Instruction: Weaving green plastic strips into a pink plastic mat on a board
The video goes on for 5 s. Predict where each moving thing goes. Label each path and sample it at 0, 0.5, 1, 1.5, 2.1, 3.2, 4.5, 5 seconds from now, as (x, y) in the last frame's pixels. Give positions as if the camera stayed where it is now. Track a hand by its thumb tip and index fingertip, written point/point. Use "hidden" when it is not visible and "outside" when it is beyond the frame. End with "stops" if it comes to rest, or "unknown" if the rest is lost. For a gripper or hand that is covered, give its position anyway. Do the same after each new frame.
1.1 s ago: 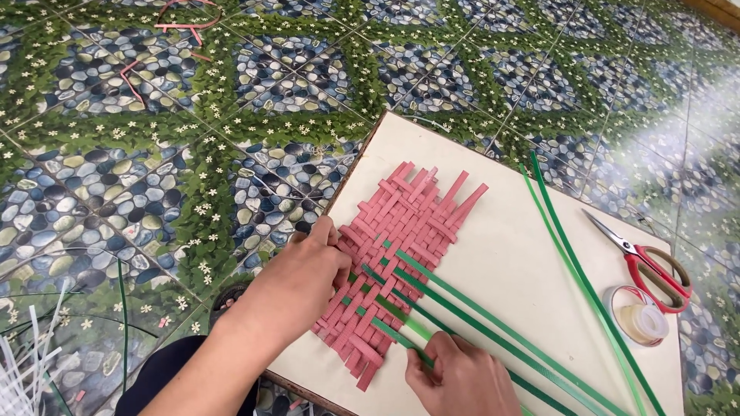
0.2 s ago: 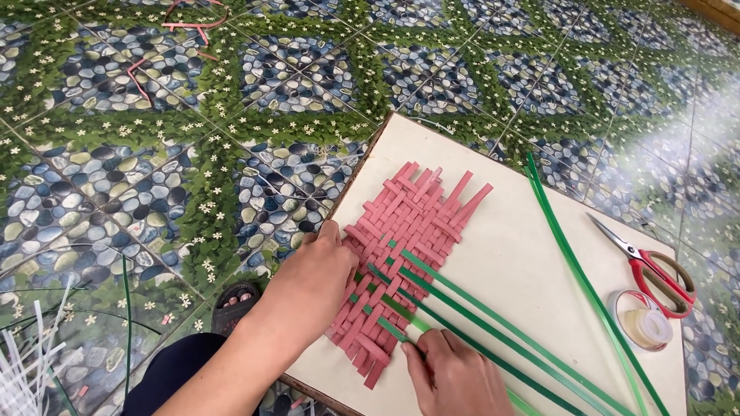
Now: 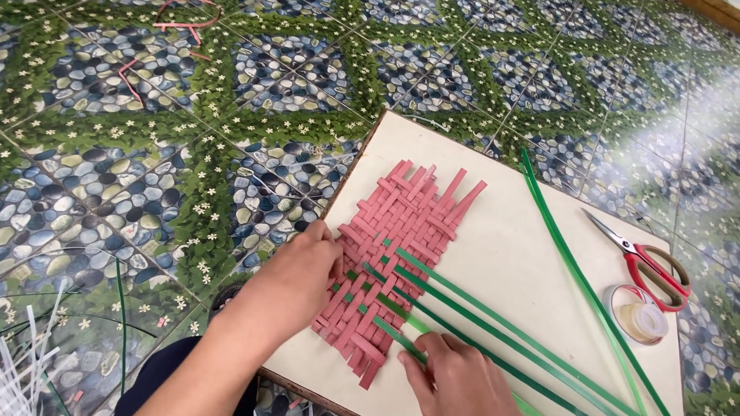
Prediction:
light green plastic strip: (590, 303) (590, 303) (590, 303) (606, 335) (573, 325) (607, 341) (592, 340) (589, 344)
medium green plastic strip: (446, 374) (458, 405) stops
left hand: (304, 287)/(330, 291) (324, 235)/(330, 245) (369, 224)/(356, 219) (369, 232)/(346, 233) (359, 227)/(338, 235) (405, 260)/(386, 235) (406, 265)/(389, 243) (370, 258)/(384, 253)
right hand: (401, 356)/(420, 360) (512, 341)/(515, 332) (468, 340)/(480, 298) (581, 302)/(586, 294) (559, 308)/(555, 300) (585, 333)/(589, 339) (561, 318)/(571, 341) (522, 305)/(534, 332)

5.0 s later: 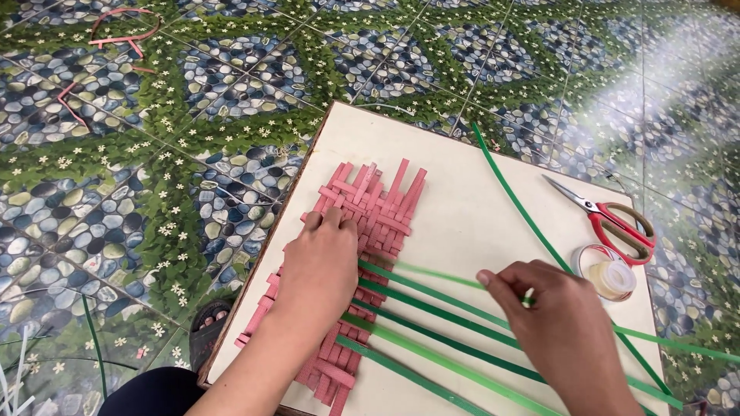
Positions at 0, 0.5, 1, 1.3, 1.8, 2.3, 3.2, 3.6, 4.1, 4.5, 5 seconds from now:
light green plastic strip: (549, 306) (563, 304) (596, 309) (598, 308) (593, 298) (589, 300) (576, 301) (545, 308) (523, 291) (524, 291) (523, 282)
left hand: (329, 253)/(344, 246) (366, 251)/(345, 245) (359, 253)/(362, 236) (366, 258)/(361, 234) (347, 250)/(359, 254) (359, 252)/(362, 224) (331, 251)/(357, 225) (325, 266)/(346, 245) (316, 263)/(343, 257) (331, 263)/(348, 252) (338, 267)/(353, 251)
right hand: (483, 277)/(498, 302) (514, 279)/(532, 312) (510, 270)/(524, 299) (509, 268)/(527, 300) (513, 263)/(532, 297) (513, 266)/(531, 295) (497, 265)/(514, 294) (464, 272)/(461, 279) (454, 271)/(444, 271) (449, 266)/(445, 270) (437, 260)/(432, 271)

